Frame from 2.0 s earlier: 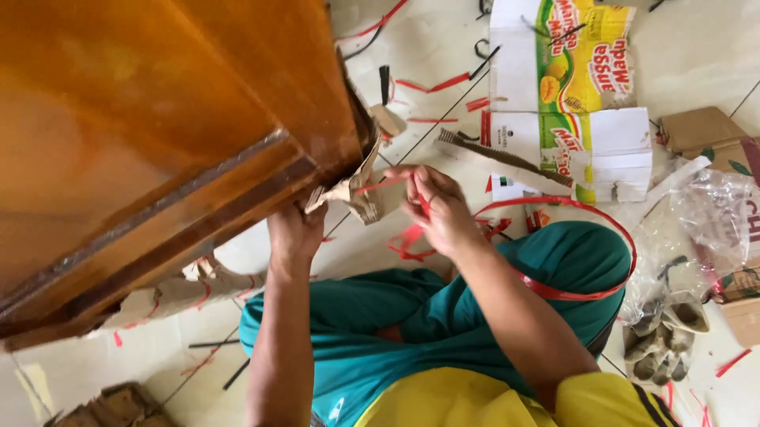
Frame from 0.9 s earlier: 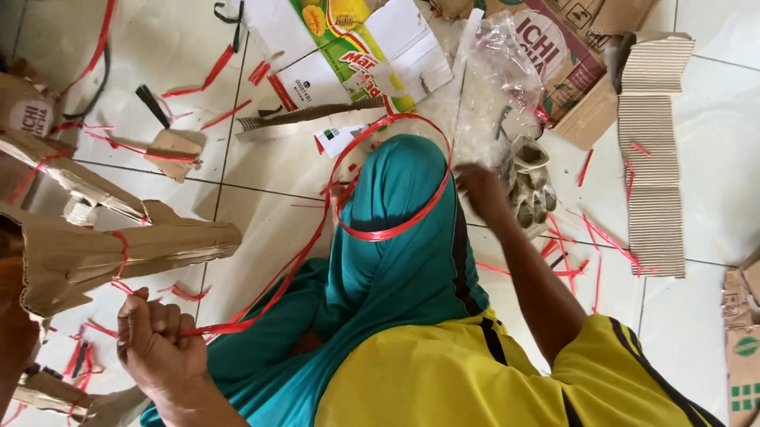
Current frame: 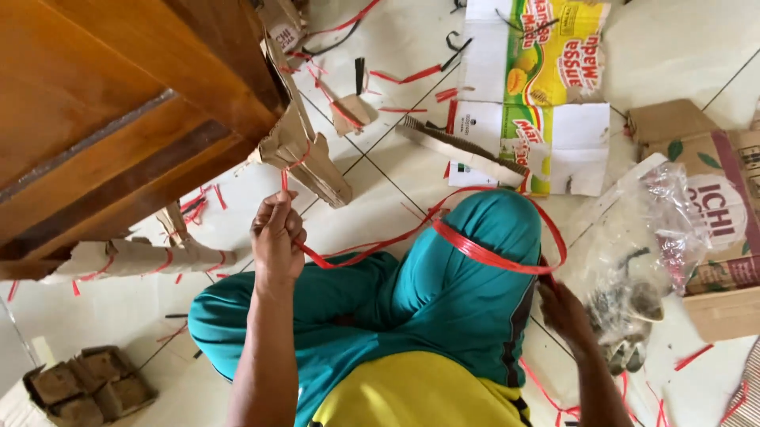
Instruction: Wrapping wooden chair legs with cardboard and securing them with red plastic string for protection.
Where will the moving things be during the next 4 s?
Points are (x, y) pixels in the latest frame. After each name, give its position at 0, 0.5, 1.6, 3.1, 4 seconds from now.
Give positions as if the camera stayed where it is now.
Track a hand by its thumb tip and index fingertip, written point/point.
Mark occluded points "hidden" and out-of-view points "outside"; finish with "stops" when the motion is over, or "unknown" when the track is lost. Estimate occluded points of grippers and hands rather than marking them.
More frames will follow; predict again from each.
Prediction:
long red plastic string: (410, 235) (403, 229) (337, 247) (359, 227) (359, 280)
red utility knife: (545, 270) (729, 295) (395, 210) (423, 191) (423, 191)
left hand: (280, 193)/(288, 197) (279, 192)/(288, 194) (246, 233)/(255, 231) (253, 215)/(274, 203) (163, 379)/(147, 398)
right hand: (542, 286)/(545, 294) (701, 326)/(689, 327) (400, 222)/(398, 204) (288, 236)/(287, 206) (590, 96)/(587, 88)

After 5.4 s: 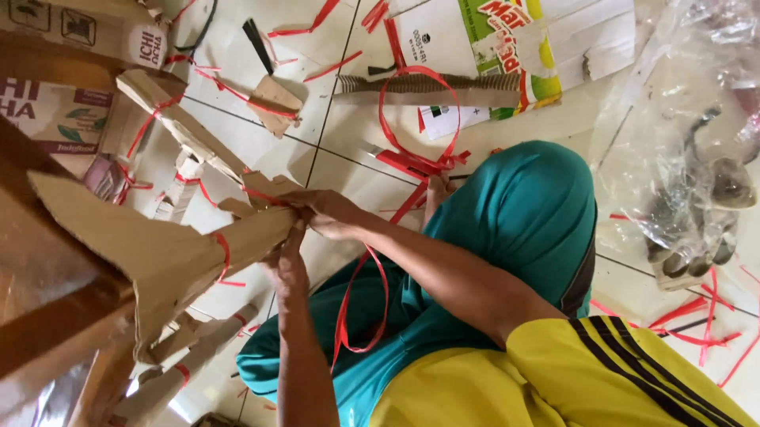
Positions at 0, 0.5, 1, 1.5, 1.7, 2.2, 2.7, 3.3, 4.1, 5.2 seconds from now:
long red plastic string: (374, 251) (373, 246) (373, 246) (372, 247) (371, 247) (370, 246) (373, 241) (372, 240) (353, 264) (363, 255)
left hand: (303, 212)/(287, 209) (309, 226)/(287, 210) (311, 239)/(291, 227) (318, 231)/(300, 223) (319, 216)/(296, 222) (314, 210)/(293, 215) (319, 218)/(295, 220) (317, 210)/(290, 206) (298, 216)/(280, 218) (308, 227)/(283, 212)
right hand: (299, 209)/(271, 201) (294, 208)/(262, 205) (302, 197)/(284, 195) (310, 199)/(288, 198) (310, 197)/(295, 193) (305, 197)/(290, 193) (311, 194)/(288, 192) (310, 193)/(294, 194) (308, 194)/(305, 188) (312, 226)/(300, 204)

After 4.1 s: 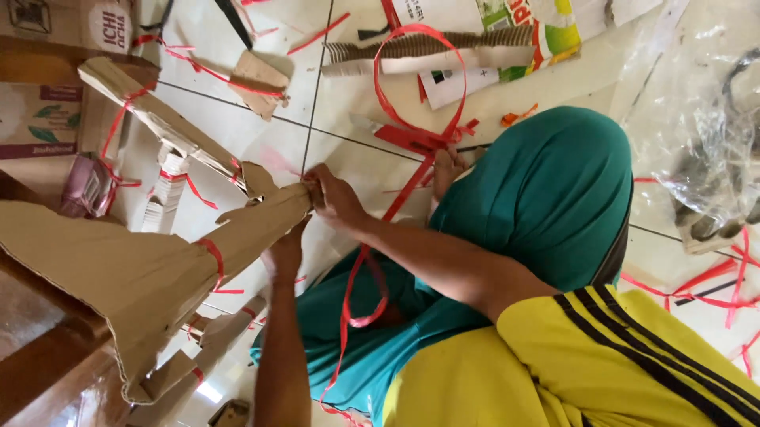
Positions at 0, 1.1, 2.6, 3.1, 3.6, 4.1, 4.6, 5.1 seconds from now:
long red plastic string: (365, 249) (374, 239) (377, 228) (388, 222) (387, 220) (385, 214) (368, 191) (343, 240)
left hand: (302, 204)/(283, 208) (313, 216)/(285, 202) (312, 212)/(293, 205) (281, 209)/(286, 198) (288, 208)/(293, 202) (296, 213)/(304, 211) (310, 215)/(317, 209) (309, 213)/(320, 215)
right hand: (308, 181)/(304, 175) (317, 214)/(302, 193) (314, 138)/(311, 148) (306, 173)/(311, 177) (305, 178)/(307, 184) (315, 172)/(314, 178) (333, 228)/(336, 230) (333, 232)/(338, 227)

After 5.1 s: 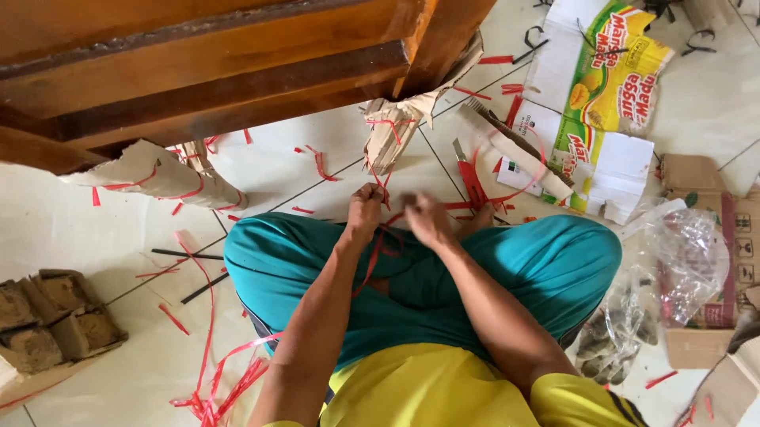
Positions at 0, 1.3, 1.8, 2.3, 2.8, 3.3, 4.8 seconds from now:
long red plastic string: (389, 222) (447, 212) (450, 212) (450, 212) (447, 214) (441, 214) (403, 223)
left hand: (378, 187)/(386, 194) (380, 186)/(386, 194) (386, 186)/(391, 184) (396, 190)/(398, 187) (391, 191)/(396, 186) (389, 187)/(390, 189) (374, 179)/(373, 188)
right hand: (405, 207)/(402, 210) (403, 200)/(397, 205) (409, 175)/(403, 175) (407, 174)/(402, 178) (405, 203)/(406, 211) (410, 178)/(400, 169) (405, 175)/(399, 182)

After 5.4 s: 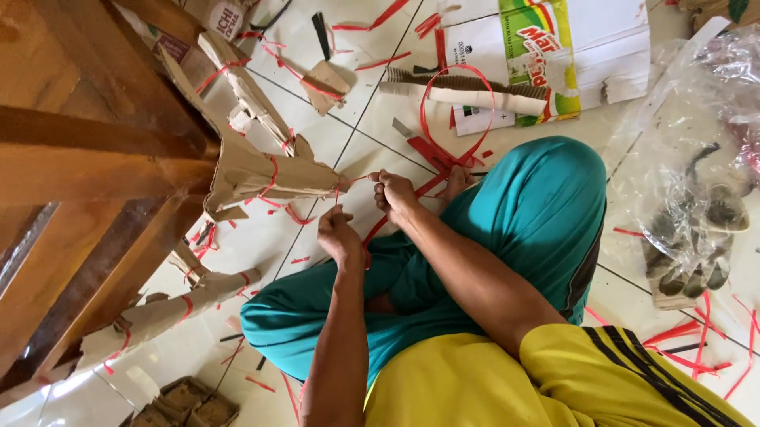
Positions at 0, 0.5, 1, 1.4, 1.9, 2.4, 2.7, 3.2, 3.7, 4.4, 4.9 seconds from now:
long red plastic string: (380, 223) (411, 196) (412, 195) (374, 228) (369, 227) (369, 228) (369, 230) (368, 230) (401, 203) (369, 226) (382, 222)
left hand: (335, 209)/(342, 207) (337, 213)/(337, 210) (337, 209)/(342, 207) (329, 215)/(335, 211) (324, 196)/(332, 195) (325, 205)/(330, 202) (326, 209)/(332, 206) (330, 206)/(329, 203) (337, 205)/(331, 205) (327, 202)/(331, 202) (356, 205)/(359, 199)
right hand: (384, 172)/(369, 176) (358, 190)/(352, 195) (364, 198)/(356, 195) (372, 204)/(366, 215) (382, 210)/(376, 209) (366, 187)/(360, 179) (360, 198)/(354, 195) (355, 197)/(346, 194) (344, 193)/(347, 197) (348, 192)/(353, 188) (350, 175)/(349, 182)

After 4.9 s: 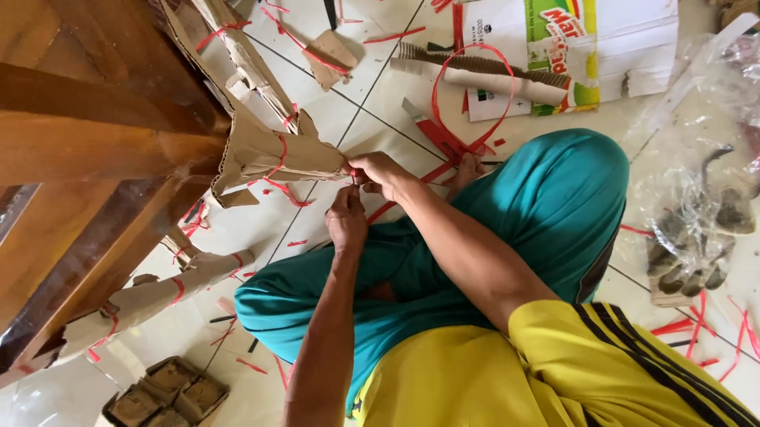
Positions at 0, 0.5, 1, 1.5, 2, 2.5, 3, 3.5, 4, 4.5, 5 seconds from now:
long red plastic string: (380, 212) (373, 209) (368, 215) (375, 215) (374, 219) (371, 210) (406, 190) (382, 220) (376, 212) (353, 234) (354, 230)
left hand: (354, 194)/(357, 187) (349, 195)/(355, 189) (334, 218)/(341, 202) (357, 196)/(361, 206) (351, 204)/(349, 195) (336, 186)/(341, 193) (337, 188)/(344, 202) (349, 212)/(343, 215) (324, 206)/(326, 205) (338, 201)/(344, 196) (329, 201)/(331, 194)
right hand: (349, 162)/(347, 169) (348, 156)/(349, 165) (349, 137)/(343, 133) (359, 127)/(360, 135) (352, 114)/(349, 119) (359, 141)/(357, 144) (350, 169)/(348, 177) (352, 172)/(348, 174) (370, 160)/(365, 169) (351, 204)/(355, 208) (351, 201)/(348, 196)

